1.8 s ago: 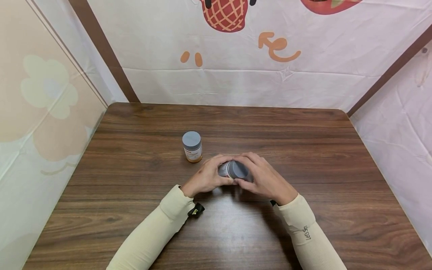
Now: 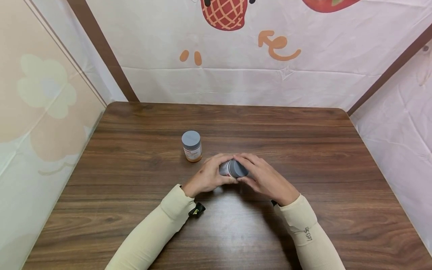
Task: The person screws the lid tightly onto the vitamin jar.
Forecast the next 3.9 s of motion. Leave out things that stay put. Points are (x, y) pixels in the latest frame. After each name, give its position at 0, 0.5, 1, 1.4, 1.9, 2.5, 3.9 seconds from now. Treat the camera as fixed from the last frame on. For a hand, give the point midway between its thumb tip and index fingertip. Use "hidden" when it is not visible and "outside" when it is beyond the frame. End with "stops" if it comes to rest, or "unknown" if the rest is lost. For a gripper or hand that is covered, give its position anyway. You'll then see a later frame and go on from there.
vitamin jar with grey-blue lid: (232, 169) (233, 168) (234, 168) (235, 164) (236, 159) (243, 155) (257, 147)
left hand: (229, 169) (229, 168) (230, 167) (230, 164) (229, 160) (235, 155) (246, 147)
right hand: (227, 169) (227, 168) (228, 168) (230, 163) (234, 160) (240, 161) (252, 155)

